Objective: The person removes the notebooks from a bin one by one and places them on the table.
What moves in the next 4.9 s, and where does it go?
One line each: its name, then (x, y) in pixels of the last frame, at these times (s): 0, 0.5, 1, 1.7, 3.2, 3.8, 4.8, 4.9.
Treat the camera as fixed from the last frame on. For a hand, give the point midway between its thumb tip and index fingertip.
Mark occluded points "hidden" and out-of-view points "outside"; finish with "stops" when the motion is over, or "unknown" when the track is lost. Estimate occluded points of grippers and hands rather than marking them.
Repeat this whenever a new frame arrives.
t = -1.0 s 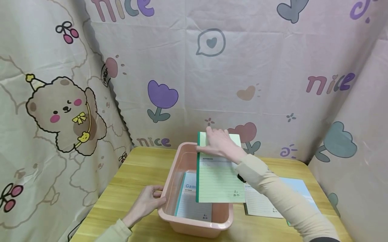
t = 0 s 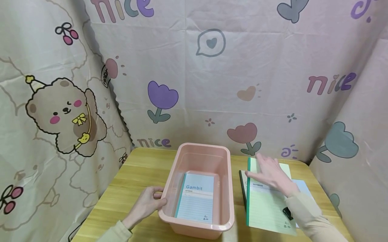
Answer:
green notebook: (270, 194) (274, 210) (270, 217) (268, 219) stops
right hand: (248, 170) (251, 188) (248, 195) (247, 197) (242, 186) (237, 174) (201, 168) (197, 168)

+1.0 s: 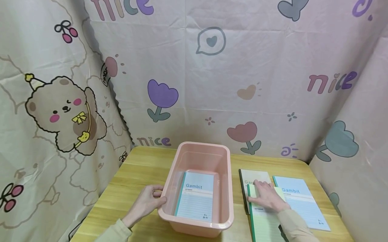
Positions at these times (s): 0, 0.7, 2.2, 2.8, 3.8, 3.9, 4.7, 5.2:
right hand: (248, 194) (247, 195) (241, 185) (237, 172) (201, 167) (197, 167) (181, 166) (181, 170)

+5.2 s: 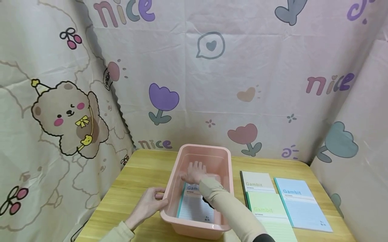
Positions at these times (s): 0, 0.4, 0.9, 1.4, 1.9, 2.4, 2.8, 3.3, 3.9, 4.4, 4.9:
right hand: (182, 172) (187, 178) (186, 184) (186, 185) (186, 186) (187, 186) (186, 185) (186, 185) (186, 185) (186, 186) (184, 181)

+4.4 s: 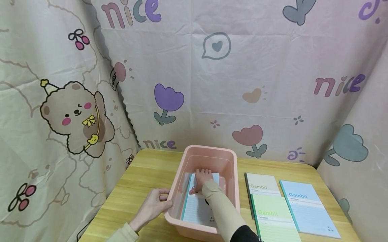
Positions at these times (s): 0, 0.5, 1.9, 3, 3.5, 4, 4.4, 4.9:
blue notebook: (201, 198) (202, 198) (208, 189) (211, 171) (230, 167) (279, 185) (305, 210) (329, 232)
right hand: (190, 186) (188, 182) (189, 172) (189, 151) (206, 144) (254, 163) (277, 185) (300, 205)

